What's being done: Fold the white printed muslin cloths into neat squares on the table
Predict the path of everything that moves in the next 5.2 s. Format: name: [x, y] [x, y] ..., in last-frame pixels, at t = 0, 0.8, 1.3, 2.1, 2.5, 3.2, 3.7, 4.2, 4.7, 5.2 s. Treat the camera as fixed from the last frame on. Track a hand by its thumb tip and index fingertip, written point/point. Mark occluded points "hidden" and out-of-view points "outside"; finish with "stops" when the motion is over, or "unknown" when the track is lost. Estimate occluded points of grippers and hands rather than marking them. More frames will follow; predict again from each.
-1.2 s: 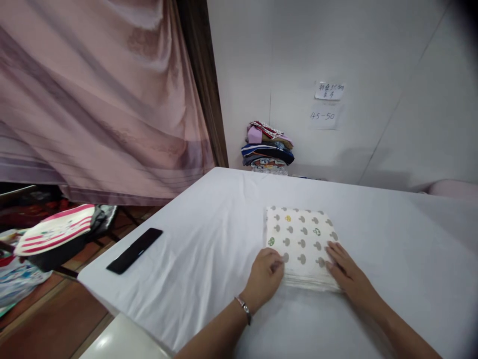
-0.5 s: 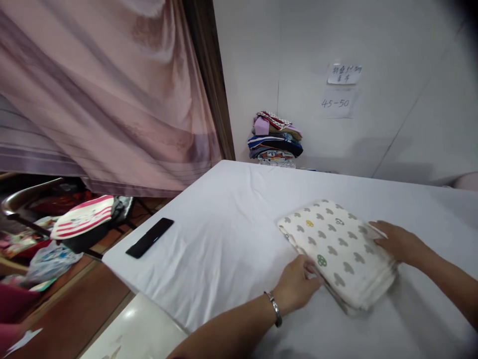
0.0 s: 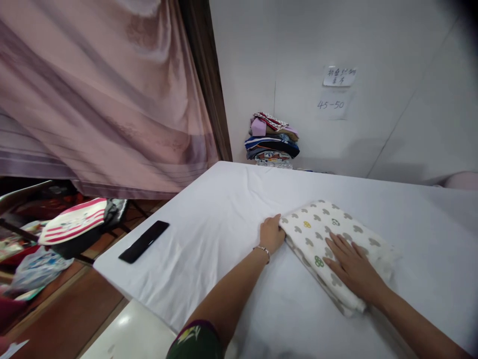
folded white mushroom-print muslin cloth: [336, 249] [331, 244] [330, 247] [352, 261] [345, 261] [338, 262] [337, 261] [349, 261] [351, 260] [340, 260]
left hand: [281, 229]/[283, 216] [285, 221]/[291, 208] [297, 221]/[288, 214] [314, 281]/[310, 278] [302, 225]/[297, 213] [297, 222]/[293, 221] [299, 221]/[294, 220] [299, 227]/[288, 217] [301, 228]/[295, 214] [323, 246]/[317, 230]
right hand: [326, 262]/[324, 241] [337, 236]/[338, 220] [350, 236]/[354, 224] [340, 217]/[335, 202] [344, 249]/[343, 230] [342, 232]/[342, 219] [336, 226]/[337, 214] [317, 248]/[314, 230] [313, 257]/[309, 238] [380, 240]/[371, 235]

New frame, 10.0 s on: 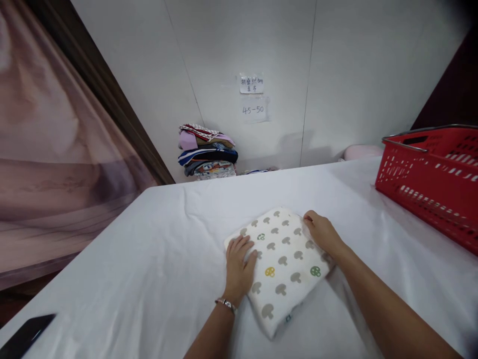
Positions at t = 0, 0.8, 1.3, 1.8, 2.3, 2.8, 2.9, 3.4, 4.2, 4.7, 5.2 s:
folded white mushroom-print muslin cloth: [277, 262] [279, 263] [278, 261] [279, 260] [281, 260] [280, 260] [281, 261] [279, 262] [280, 259] [281, 257] [260, 250]
left hand: [254, 253]/[256, 245] [254, 252]/[256, 245] [254, 253]/[256, 246] [255, 255]/[257, 247] [252, 257]/[253, 248] [250, 256]/[252, 246] [251, 256]/[253, 246] [252, 255]/[253, 246] [253, 256]/[255, 247] [243, 256]/[227, 243] [231, 233]/[223, 214]
right hand: [307, 221]/[305, 224] [301, 223]/[302, 222] [300, 222]/[306, 229] [293, 217]/[300, 222] [293, 217]/[301, 224] [286, 211]/[295, 217] [286, 211]/[294, 216] [282, 217]/[283, 208] [288, 229]/[286, 217] [300, 225]/[297, 215] unknown

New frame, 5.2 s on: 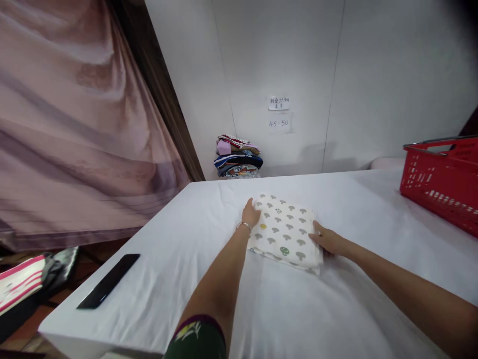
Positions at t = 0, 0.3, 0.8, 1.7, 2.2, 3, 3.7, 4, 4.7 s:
left hand: [261, 214]/[255, 200] [291, 236]/[287, 226] [325, 261]/[313, 249] [317, 248]/[309, 242] [323, 249]/[314, 243] [322, 249]/[315, 243] [323, 276]/[325, 260] [264, 256]/[264, 236] [239, 242]/[240, 235]

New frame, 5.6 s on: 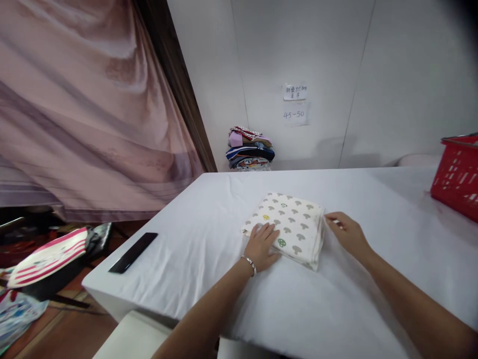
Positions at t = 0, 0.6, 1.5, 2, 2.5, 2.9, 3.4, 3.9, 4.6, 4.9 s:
left hand: [280, 256]/[280, 231] [258, 221]/[266, 212] [275, 240]/[277, 241] [265, 244]/[269, 242] [265, 247]/[269, 244] [270, 247]/[269, 246] [266, 245]/[268, 245] [275, 241]/[276, 243] [282, 239]/[282, 242] [282, 242]/[283, 245]
right hand: [326, 220]/[323, 218] [316, 217]/[318, 216] [320, 236]/[316, 238] [323, 234]/[319, 230] [325, 236]/[322, 229] [326, 237]/[323, 230] [326, 237]/[325, 236] [320, 239]/[315, 239] [322, 236]/[319, 238] [322, 238]/[320, 241]

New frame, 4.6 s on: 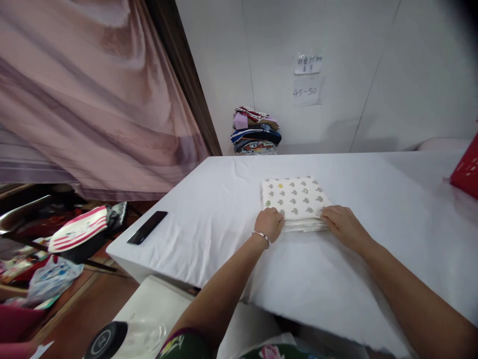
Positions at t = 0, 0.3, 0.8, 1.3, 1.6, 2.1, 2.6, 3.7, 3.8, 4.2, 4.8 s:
left hand: [284, 220]/[284, 223] [284, 223]/[285, 226] [285, 225]/[285, 224] [285, 221]/[287, 222] [290, 225]/[287, 224] [290, 224]/[289, 224] [289, 219]/[287, 223] [284, 224]/[284, 227] [284, 226]/[284, 228] [275, 232]/[277, 224] [271, 228]/[276, 224]
right hand: [325, 219]/[321, 220] [324, 220]/[321, 224] [322, 220]/[317, 223] [320, 220]/[316, 222] [320, 218]/[316, 220] [319, 219]/[313, 219] [319, 220]/[314, 219] [320, 222]/[312, 223] [319, 223]/[312, 226] [322, 227]/[313, 223] [322, 228]/[312, 222]

